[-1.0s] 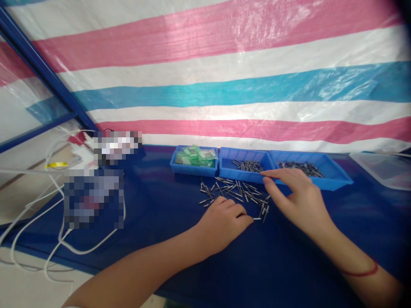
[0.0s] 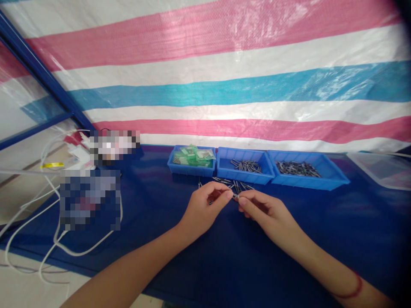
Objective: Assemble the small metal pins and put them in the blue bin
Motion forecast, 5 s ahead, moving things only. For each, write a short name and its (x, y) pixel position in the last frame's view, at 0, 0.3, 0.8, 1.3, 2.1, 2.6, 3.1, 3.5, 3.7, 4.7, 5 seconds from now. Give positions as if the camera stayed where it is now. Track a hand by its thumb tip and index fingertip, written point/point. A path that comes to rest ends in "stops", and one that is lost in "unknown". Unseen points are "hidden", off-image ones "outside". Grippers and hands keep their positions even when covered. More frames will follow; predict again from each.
small metal pin: (235, 197) (236, 197) (239, 194) (286, 165) hidden hidden hidden hidden hidden hidden hidden
left hand: (231, 193)/(231, 195) (231, 195)/(233, 195) (229, 193)/(234, 196) (220, 196)/(220, 193) (214, 194)/(219, 190) (237, 203)/(237, 193) (240, 203)/(242, 208) (242, 205)/(240, 204) (238, 203)/(234, 201) (222, 203)/(224, 203) (220, 202)/(222, 201)
right hand: (240, 199)/(236, 205) (239, 200)/(236, 208) (251, 196)/(250, 203) (295, 166)/(294, 165) (246, 198)/(241, 195) (239, 204)/(234, 204) (241, 202)/(238, 200) (243, 202)/(239, 202) (243, 200)/(239, 200) (271, 178)/(268, 176) (244, 199)/(239, 197)

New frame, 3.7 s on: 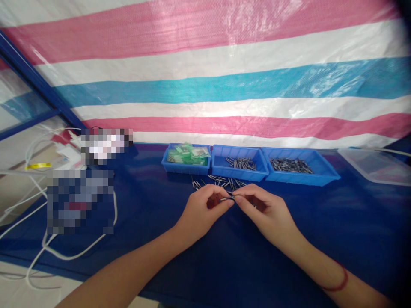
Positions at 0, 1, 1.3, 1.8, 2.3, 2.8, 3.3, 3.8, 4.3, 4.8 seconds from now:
small metal pin: hidden hidden (229, 195) (230, 201) (232, 200) (232, 200) (233, 197) (261, 171) (277, 160) hidden
left hand: (232, 202)/(228, 200) (217, 202)/(218, 202) (214, 200)/(217, 200) (231, 202)/(234, 195) (232, 203)/(230, 204) (233, 204)/(230, 205) (226, 197)/(226, 197) (221, 192)/(221, 180) (216, 199)/(215, 196) (211, 199)/(212, 199)
right hand: (237, 199)/(233, 199) (265, 176)/(262, 174) (238, 198)/(234, 195) (228, 211)/(221, 211) (229, 210)/(228, 211) (230, 209)/(227, 213) (242, 202)/(240, 200) (273, 176)/(270, 174) (283, 158)/(284, 155) (255, 180)/(252, 179)

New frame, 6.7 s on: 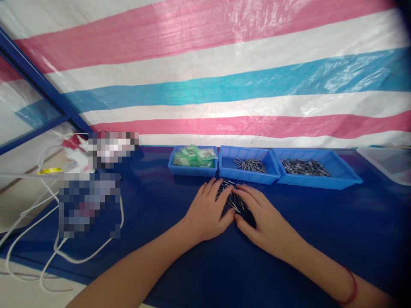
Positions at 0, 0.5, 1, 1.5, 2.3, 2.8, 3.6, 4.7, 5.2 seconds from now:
pile of loose metal pins: (234, 198) (240, 202) (235, 203) (235, 206) (244, 209) stops
small metal pin: hidden hidden hidden (238, 191) (243, 191) (237, 199) (240, 200) (305, 160) hidden
left hand: (233, 211)/(233, 188) (236, 213)/(233, 189) (236, 214)/(236, 189) (238, 218)/(237, 194) (240, 219)/(238, 195) (231, 197)/(234, 197) (235, 199)/(237, 197) (243, 215)/(246, 210) (244, 220)/(243, 216)
right hand: (239, 213)/(232, 191) (240, 210)/(234, 191) (239, 198)/(233, 192) (246, 198)/(245, 201) (251, 194)/(248, 196) (241, 207)/(236, 207) (241, 207)/(236, 210) (315, 158)/(312, 157) (267, 190)/(263, 186)

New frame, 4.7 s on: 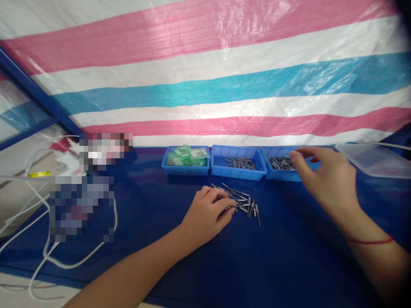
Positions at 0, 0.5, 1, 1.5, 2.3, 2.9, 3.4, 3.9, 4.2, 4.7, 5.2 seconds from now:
small metal pin: hidden hidden (233, 197) (232, 200) (231, 197) (236, 202) (235, 201) (230, 201) (232, 198) (298, 153) hidden
left hand: (233, 211)/(236, 206) (234, 215)/(234, 212) (232, 214)/(232, 212) (230, 210)/(229, 210) (224, 199)/(228, 200) (236, 208)/(238, 208) (238, 210)/(237, 209) (233, 206)/(232, 202) (235, 207)/(230, 198) (232, 215)/(237, 207) (231, 214)/(231, 211)
right hand: (295, 155)/(293, 154) (253, 186)/(251, 182) (239, 199)/(235, 199) (237, 202)/(234, 204) (237, 201)/(236, 202) (239, 203)/(237, 202) (238, 202)/(236, 201) (241, 202)/(236, 201) (237, 204)/(231, 205) (307, 161)/(307, 164) (299, 162)/(303, 162)

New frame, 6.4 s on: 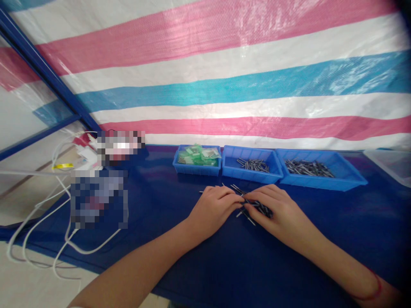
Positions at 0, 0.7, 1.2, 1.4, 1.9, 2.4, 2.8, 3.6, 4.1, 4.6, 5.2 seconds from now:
small metal pin: hidden hidden hidden hidden hidden hidden hidden (247, 200) (248, 199) (245, 194) (294, 167)
left hand: (242, 206)/(244, 203) (242, 201)/(246, 195) (250, 209)/(251, 207) (251, 209)/(250, 205) (248, 205)/(243, 195) (246, 217)/(247, 209) (239, 211)/(237, 210) (250, 206)/(246, 205) (250, 207)/(248, 202) (246, 204)/(243, 192) (221, 206)/(229, 207)
right hand: (248, 206)/(243, 202) (253, 198)/(251, 199) (252, 204)/(250, 203) (253, 205)/(249, 203) (251, 201)/(246, 205) (327, 167)/(327, 173) (288, 177)/(287, 173) (250, 204)/(248, 199) (253, 202)/(249, 202) (258, 200)/(252, 202) (299, 170)/(298, 170)

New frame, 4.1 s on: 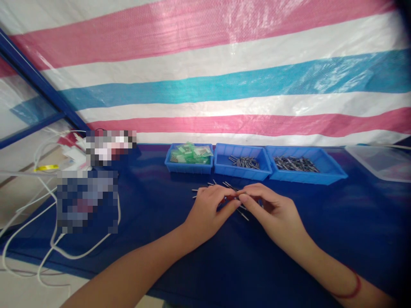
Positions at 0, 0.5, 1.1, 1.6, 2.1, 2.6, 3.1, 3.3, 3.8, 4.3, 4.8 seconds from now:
pile of loose metal pins: (239, 202) (239, 202) (239, 202) (233, 200) (230, 197) (230, 197) (229, 190) stops
small metal pin: (238, 196) (235, 192) (282, 164) hidden hidden hidden hidden hidden hidden hidden hidden
left hand: (240, 204)/(238, 200) (236, 202)/(233, 190) (212, 205)/(220, 205) (224, 225)/(220, 190) (232, 219)/(226, 188) (232, 216)/(227, 188) (236, 210)/(231, 185) (228, 195)/(225, 185) (230, 197)/(231, 193) (230, 197)/(230, 199) (230, 198)/(230, 199)
right hand: (243, 199)/(239, 199) (247, 197)/(242, 199) (285, 167)/(285, 167) (250, 214)/(256, 198) (244, 207)/(246, 204) (243, 199)/(240, 201) (248, 197)/(241, 192) (247, 196)/(243, 192) (236, 205)/(234, 201) (232, 207)/(225, 204) (236, 204)/(234, 204)

